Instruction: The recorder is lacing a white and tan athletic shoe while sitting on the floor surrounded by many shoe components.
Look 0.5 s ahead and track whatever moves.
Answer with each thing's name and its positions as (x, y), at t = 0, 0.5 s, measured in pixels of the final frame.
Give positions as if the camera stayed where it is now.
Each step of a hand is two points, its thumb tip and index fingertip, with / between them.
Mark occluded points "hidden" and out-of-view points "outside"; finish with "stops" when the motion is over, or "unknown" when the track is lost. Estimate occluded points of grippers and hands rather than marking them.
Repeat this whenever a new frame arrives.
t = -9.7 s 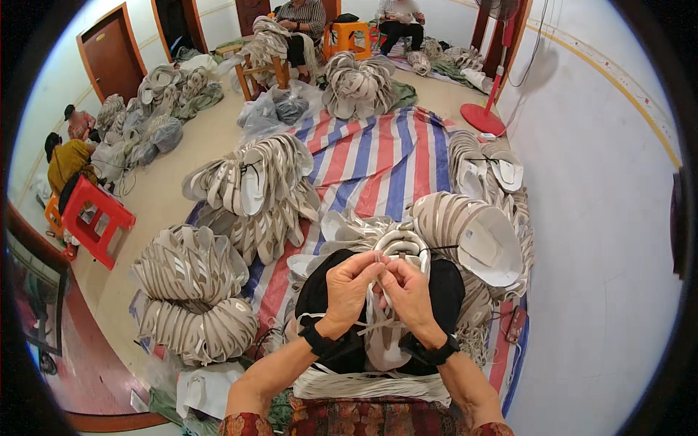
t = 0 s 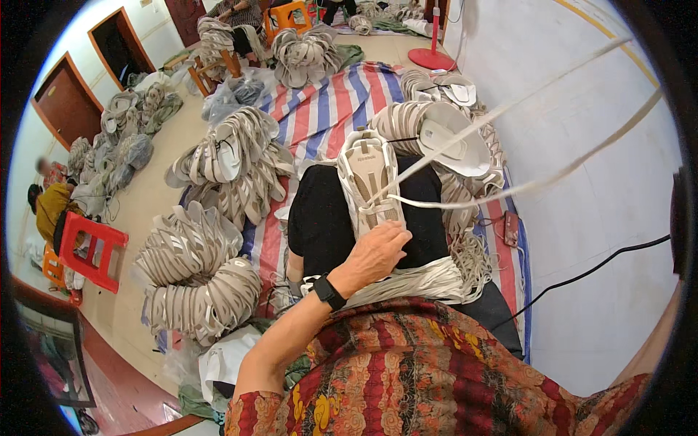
left hand: (403, 252)/(407, 237) (386, 213)/(388, 208)

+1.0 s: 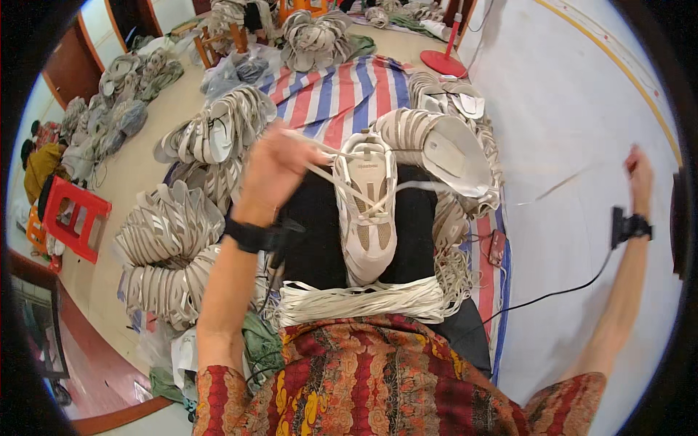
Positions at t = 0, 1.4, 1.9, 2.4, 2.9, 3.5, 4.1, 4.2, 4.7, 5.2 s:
flat white shoelace: (371, 207) (358, 213) (355, 222) (359, 212) (364, 232) (360, 215) (367, 220) (363, 217) (349, 227) (349, 224)
left hand: (256, 135)/(265, 157) (340, 205)/(323, 211) (264, 241)/(264, 247) (114, 319)/(116, 319) (94, 321)/(94, 317) (347, 183)/(353, 186) (370, 193)/(374, 194) (354, 193)/(358, 191) (340, 221)/(341, 226) (344, 218)/(340, 219)
right hand: (633, 138)/(627, 134) (371, 205)/(379, 219) (439, 215)/(443, 223) (629, 253)/(630, 261) unknown

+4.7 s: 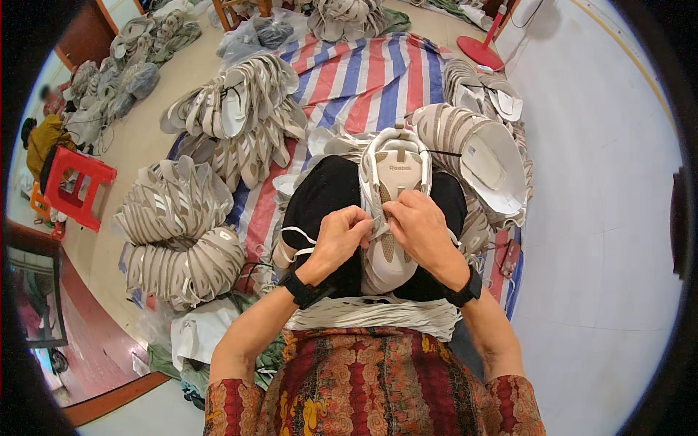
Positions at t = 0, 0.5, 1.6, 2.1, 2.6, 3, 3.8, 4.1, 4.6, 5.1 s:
flat white shoelace: (380, 230) (381, 227) (405, 220) (392, 224) (393, 219) (395, 219) (408, 227) (412, 229) (405, 218) (394, 220)
left hand: (369, 221)/(369, 225) (375, 218)/(370, 218) (368, 225)/(375, 221) (347, 268)/(344, 254) (364, 224)/(360, 220) (379, 228)/(375, 228) (407, 207)/(408, 200) (409, 221)/(413, 214) (295, 168)/(298, 161) (306, 195)/(307, 181)
right hand: (393, 222)/(389, 209) (390, 223)/(386, 213) (576, 145)/(579, 141) (429, 204)/(428, 194) (437, 213)/(427, 190) (438, 196)/(439, 185) (425, 224)/(423, 199) (421, 224)/(430, 206) (422, 215)/(425, 205) (482, 205)/(485, 181)

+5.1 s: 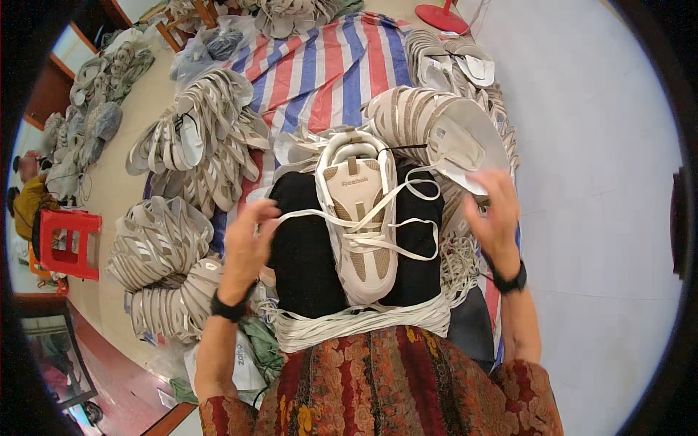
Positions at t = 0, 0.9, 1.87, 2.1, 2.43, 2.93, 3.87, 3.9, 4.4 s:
left hand: (267, 222)/(265, 208) (325, 233)/(314, 236) (329, 229)/(323, 223) (329, 229)/(322, 229) (307, 231)/(301, 233) (129, 326)/(131, 324) (308, 229)/(309, 216) (313, 229)/(315, 220) (329, 227)/(329, 231)
right hand: (459, 199)/(457, 173) (472, 200)/(458, 194) (391, 218)/(387, 206) (388, 236)/(386, 220) (413, 207)/(410, 205) (594, 212)/(593, 212) (408, 222)/(401, 216) (406, 220)/(400, 217) (398, 214)/(398, 215)

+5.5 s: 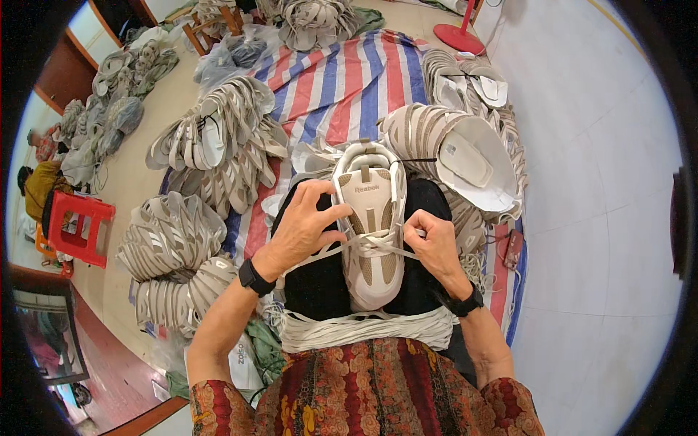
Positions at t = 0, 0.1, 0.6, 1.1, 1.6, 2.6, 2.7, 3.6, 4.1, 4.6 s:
flat white shoelace: (372, 242) (372, 241) (375, 244) (377, 240) (377, 246) (372, 230) (372, 230) (370, 232) (371, 227) (375, 225)
left hand: (340, 237)/(347, 208) (341, 236)/(348, 209) (358, 234)/(351, 226) (356, 223)/(351, 222) (388, 214)/(382, 207) (323, 227)/(320, 207) (323, 244)/(320, 227) (347, 246)/(336, 244) (344, 236)/(338, 226) (297, 193)/(294, 184)
right hand: (404, 228)/(409, 230) (401, 226)/(406, 228) (408, 227)/(397, 207) (398, 224)/(405, 216) (397, 202)/(399, 202) (505, 163)/(505, 146) (493, 174)/(494, 152) (405, 235)/(400, 212) (454, 186)/(454, 186) (453, 188)/(450, 183)

